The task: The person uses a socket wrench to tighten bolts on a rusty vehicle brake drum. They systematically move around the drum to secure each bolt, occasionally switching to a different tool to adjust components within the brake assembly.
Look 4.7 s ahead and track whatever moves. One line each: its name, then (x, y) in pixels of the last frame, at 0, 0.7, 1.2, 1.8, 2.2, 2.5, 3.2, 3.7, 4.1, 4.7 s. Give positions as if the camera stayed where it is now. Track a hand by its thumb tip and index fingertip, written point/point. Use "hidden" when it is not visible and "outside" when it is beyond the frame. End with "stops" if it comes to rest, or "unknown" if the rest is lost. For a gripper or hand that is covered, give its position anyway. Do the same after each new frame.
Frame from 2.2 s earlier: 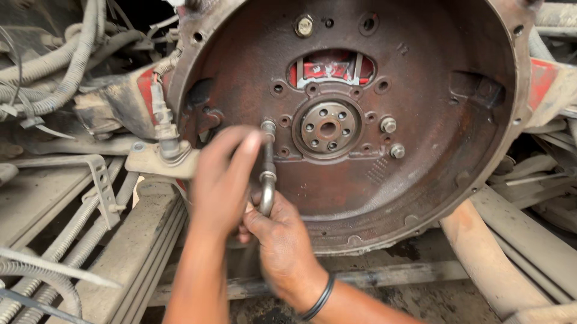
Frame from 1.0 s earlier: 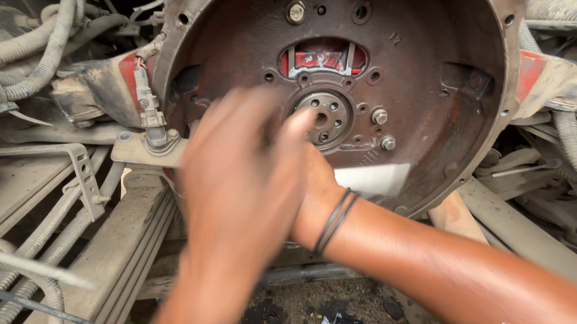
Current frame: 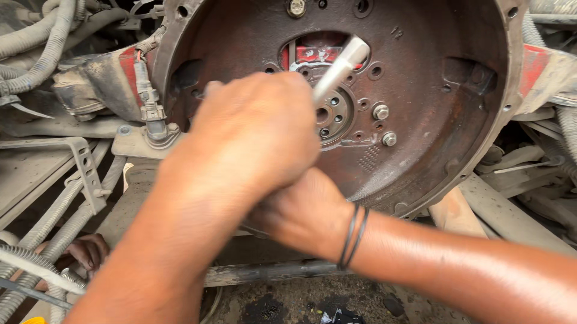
L-shaped steel socket wrench: (332, 79) (334, 146) (250, 182) (254, 144) (292, 206) (405, 193) (433, 176) (441, 162) (399, 142) (432, 166)
left hand: (293, 125)/(278, 116) (223, 171)/(257, 164) (229, 148)/(252, 148) (258, 150)/(265, 160) (302, 173)/(302, 178) (399, 159)/(404, 162) (425, 135)/(430, 139) (375, 229)/(379, 240) (371, 135)/(352, 98) (408, 159)/(426, 136)
right hand: (255, 214)/(241, 195) (236, 173)/(248, 164) (308, 199)/(322, 189) (248, 239)/(244, 242) (305, 250)/(300, 240) (455, 217)/(461, 204) (467, 184)/(474, 169) (409, 162)/(415, 148) (384, 167)/(389, 154) (458, 183)/(541, 157)

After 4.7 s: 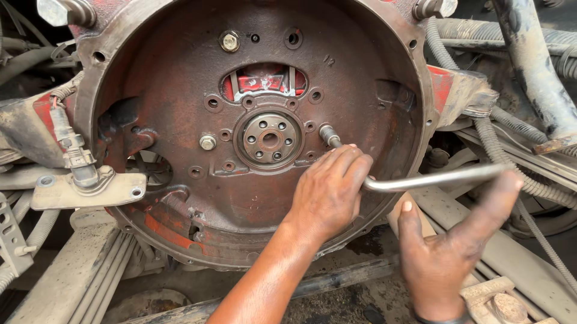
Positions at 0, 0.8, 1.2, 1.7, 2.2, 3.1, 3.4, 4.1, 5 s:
L-shaped steel socket wrench: (374, 184) (370, 188) (373, 181) (373, 169) (367, 192) (367, 189) (365, 204) (376, 201) (365, 189)
left hand: (354, 179)/(366, 157) (364, 185)/(360, 164) (379, 153)/(360, 157) (381, 173)/(359, 156) (366, 170)/(353, 175) (371, 173)/(360, 172) (355, 183)/(351, 184) (383, 167)/(368, 174) (371, 156)/(358, 166)
right hand: (397, 199)/(458, 172) (386, 118)/(417, 111) (355, 259)/(385, 226) (316, 202)/(323, 188) (430, 210)/(493, 181) (350, 241)/(362, 256) (291, 237)/(292, 243) (410, 193)/(431, 203) (381, 218)/(401, 223)

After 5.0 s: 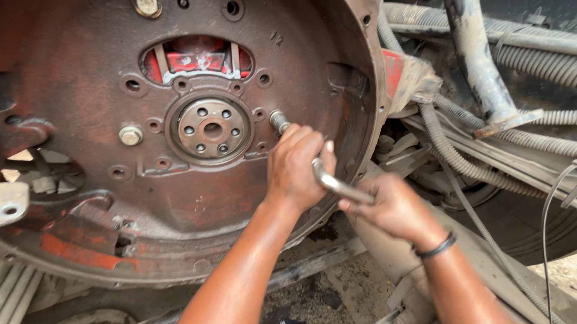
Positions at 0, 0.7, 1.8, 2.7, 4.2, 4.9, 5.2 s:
L-shaped steel socket wrench: (325, 179) (340, 209) (322, 191) (326, 168) (293, 138) (291, 141) (367, 170)
left hand: (330, 143)/(316, 156) (341, 182)/(338, 181) (301, 174)/(303, 170) (325, 135)/(315, 152) (369, 189)/(350, 184) (365, 155)/(348, 183) (344, 141)/(330, 167)
right hand: (343, 208)/(362, 211) (304, 232)/(309, 240) (274, 228)/(271, 248) (392, 136)/(429, 139) (288, 226)/(285, 237) (359, 215)/(356, 210) (377, 155)/(410, 153)

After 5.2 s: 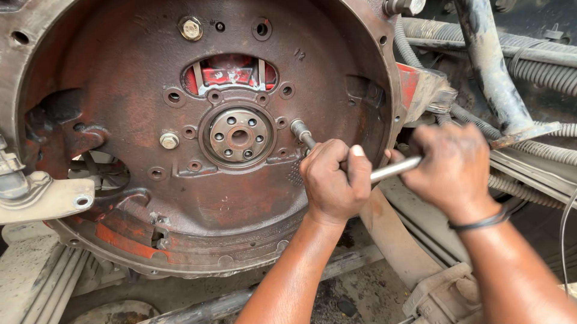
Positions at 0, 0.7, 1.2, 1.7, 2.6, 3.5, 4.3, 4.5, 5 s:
L-shaped steel socket wrench: (379, 174) (376, 197) (336, 209) (305, 157) (369, 191) (369, 184) (302, 143) (300, 144) (338, 210)
left hand: (357, 146)/(344, 169) (360, 153)/(345, 171) (392, 173)/(372, 170) (369, 185)/(348, 205) (345, 165)/(339, 172) (351, 150)/(338, 170) (358, 167)/(354, 173) (359, 173)/(357, 176) (366, 172)/(353, 173)
right hand: (388, 160)/(420, 159) (372, 209)/(382, 212) (278, 235)/(275, 254) (291, 252)/(288, 259) (384, 196)/(390, 193) (378, 189)/(390, 186) (351, 210)/(355, 213) (339, 218)/(340, 221) (321, 212)/(325, 232)

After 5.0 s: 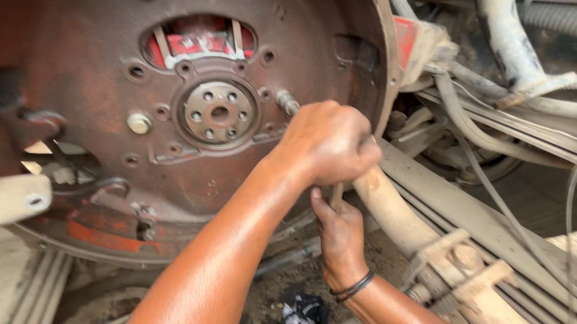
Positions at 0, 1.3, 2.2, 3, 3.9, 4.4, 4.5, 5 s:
L-shaped steel socket wrench: (337, 191) (363, 182) (354, 182) (353, 189) (358, 182) (360, 190) stops
left hand: (369, 146)/(354, 147) (359, 162)/(367, 155) (287, 206)/(279, 207) (333, 175)/(341, 161) (349, 178)/(346, 161) (359, 167)/(347, 171) (358, 165)/(348, 170) (362, 176)/(354, 174)
right hand: (318, 193)/(323, 214) (410, 163)/(431, 169) (352, 180)/(358, 161) (373, 208)/(390, 197) (365, 151)/(382, 141) (398, 188)/(411, 165) (399, 175)/(419, 160) (371, 195)/(388, 206)

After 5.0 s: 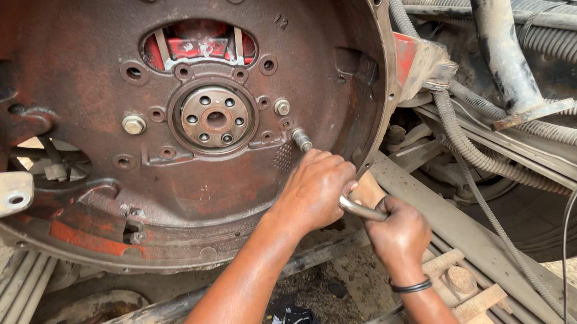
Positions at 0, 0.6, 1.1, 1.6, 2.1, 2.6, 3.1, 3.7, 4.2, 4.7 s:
L-shaped steel socket wrench: (348, 205) (344, 196) (308, 157) (311, 157) (315, 161) (317, 160) (315, 156) (316, 155) (316, 157) (328, 162)
left hand: (351, 188)/(343, 186) (351, 184)/(345, 180) (376, 189)/(359, 200) (376, 208)/(363, 209) (374, 214)/(362, 217) (374, 181)/(361, 197) (374, 170)/(360, 190) (384, 179)/(374, 187) (386, 206)/(373, 203) (414, 208)/(391, 208)
right hand: (361, 207)/(377, 219) (354, 205)/(366, 217) (350, 225)/(351, 232) (347, 209)/(347, 202) (336, 231)/(337, 219) (369, 210)/(375, 216) (378, 208)/(385, 202) (363, 209)/(363, 214) (323, 247)/(320, 248) (323, 234)/(322, 224)

